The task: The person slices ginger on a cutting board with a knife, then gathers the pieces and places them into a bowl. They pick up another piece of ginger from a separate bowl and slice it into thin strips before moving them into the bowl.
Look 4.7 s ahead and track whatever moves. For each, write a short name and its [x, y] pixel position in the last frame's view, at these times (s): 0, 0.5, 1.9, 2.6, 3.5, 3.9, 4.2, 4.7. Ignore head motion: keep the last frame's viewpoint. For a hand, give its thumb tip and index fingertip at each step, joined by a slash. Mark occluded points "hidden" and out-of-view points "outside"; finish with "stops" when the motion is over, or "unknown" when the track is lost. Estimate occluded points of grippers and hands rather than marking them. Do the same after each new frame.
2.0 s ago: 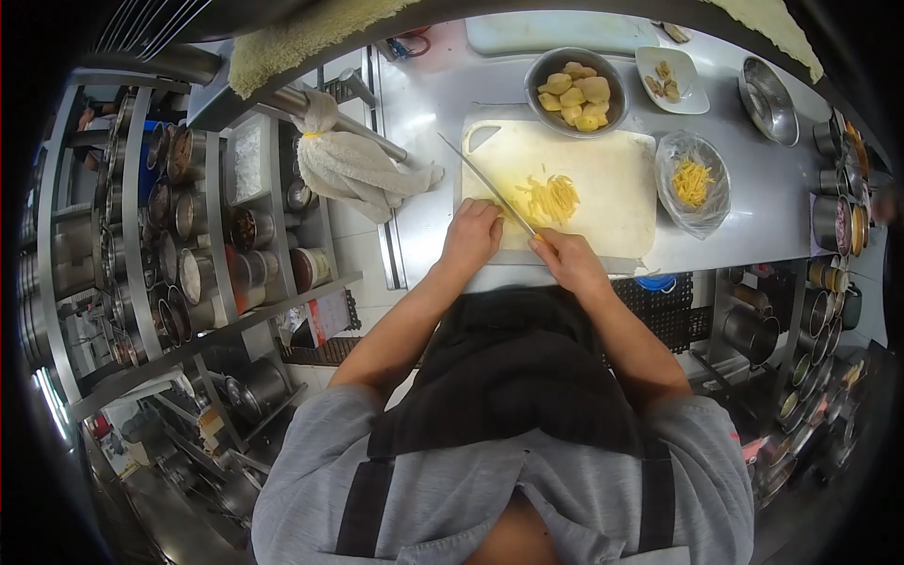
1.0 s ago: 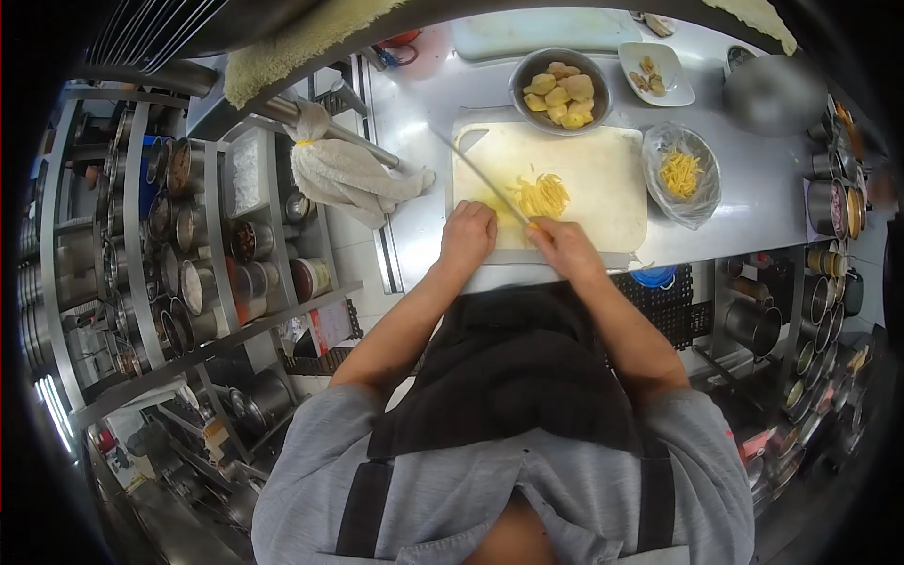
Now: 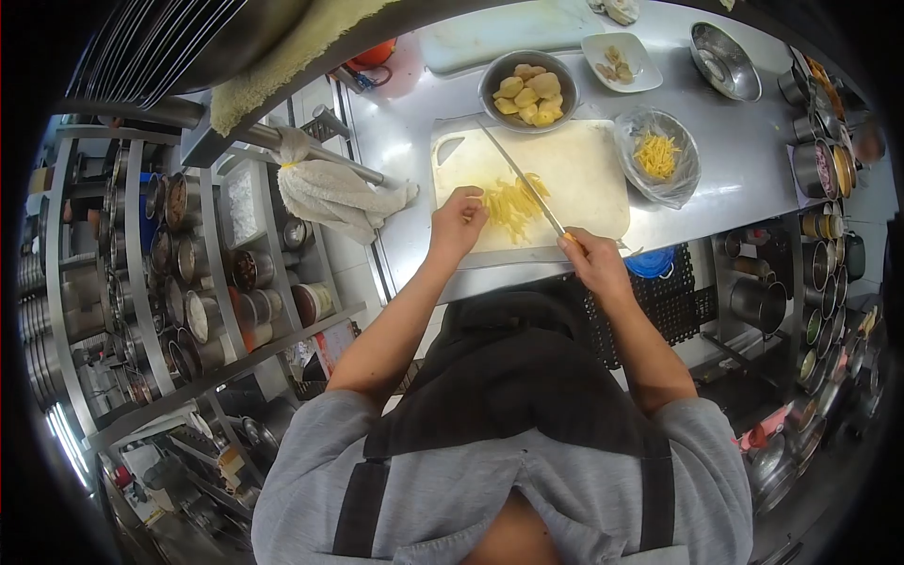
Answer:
chef's knife with orange handle: [534, 194] [493, 215] [498, 209] [485, 200] [482, 202] [540, 190] [543, 183] [580, 188]
left hand: [485, 204]/[482, 197] [459, 216]/[462, 202] [482, 211]/[482, 208] [480, 210]/[480, 206] [475, 209]/[476, 207] [498, 170]/[513, 162] [521, 178]/[518, 180] [492, 207]/[493, 199]
right hand: [562, 239]/[565, 232] [524, 254]/[528, 248] [531, 245]/[535, 238] [514, 228]/[520, 227] [509, 228]/[516, 228] [552, 229]/[551, 225] [550, 216]/[550, 213] [587, 236]/[596, 222]

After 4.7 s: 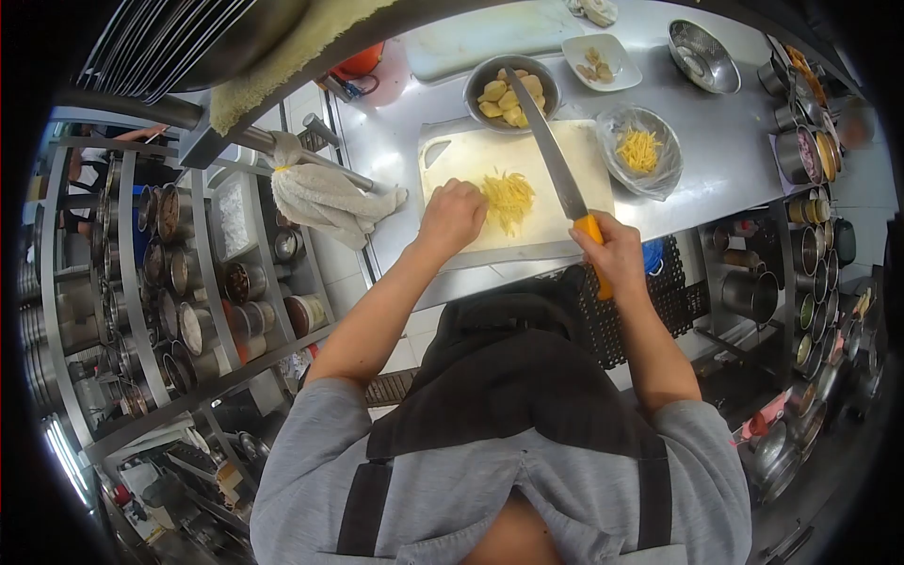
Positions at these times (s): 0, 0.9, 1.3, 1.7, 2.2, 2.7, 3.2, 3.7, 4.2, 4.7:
chef's knife with orange handle: [565, 184] [551, 244] [574, 249] [554, 254] [551, 256] [662, 301] [612, 245] [604, 231] [675, 250] [683, 280]
bunch of sliced ginger strips: [507, 199] [507, 199] [512, 219] [501, 208] [527, 186] [653, 154] hidden hidden hidden hidden
left hand: [480, 206]/[481, 199] [472, 205]/[472, 192] [515, 192]/[509, 169] [501, 208]/[487, 183] [532, 171]/[528, 155] [662, 119]/[661, 115] [525, 164]/[525, 163] [616, 135]/[630, 121] [653, 228]/[666, 204] [652, 172]/[658, 165]
right hand: [574, 230]/[583, 216] [568, 289]/[575, 272] [586, 295]/[596, 276] [558, 290]/[567, 260] [558, 291]/[564, 257] [658, 340]/[664, 309] [621, 293]/[628, 266] [603, 281]/[616, 253] [674, 291]/[690, 270] [662, 332]/[677, 320]

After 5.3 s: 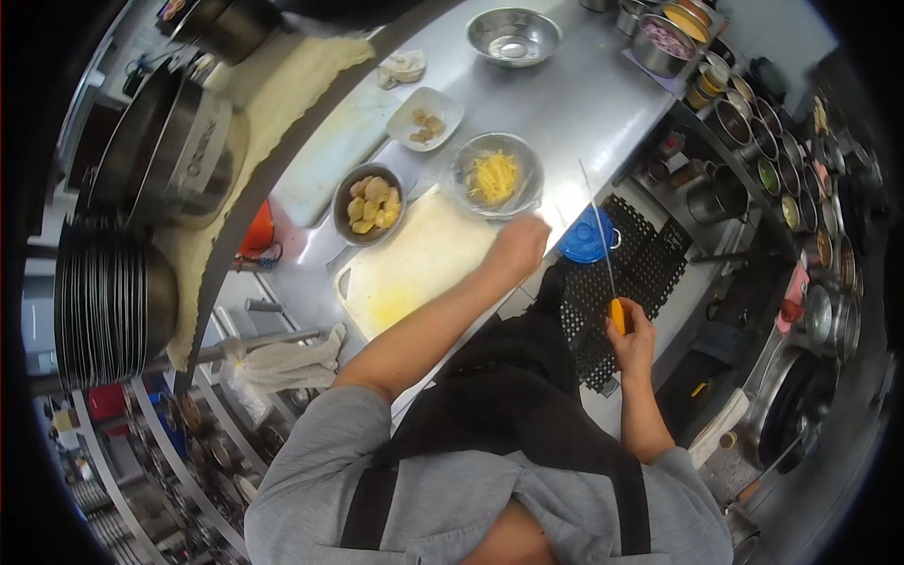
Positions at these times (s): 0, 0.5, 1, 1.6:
chef's knife with orange handle: [605, 254] [511, 292] [468, 276] [468, 273]
left hand: [545, 232]/[544, 230] [372, 199]/[375, 178] [357, 217]/[360, 196] [352, 176]/[347, 178]
right hand: [609, 318]/[621, 297] [534, 326]/[534, 301] [509, 316]/[505, 294] [510, 312]/[506, 290]

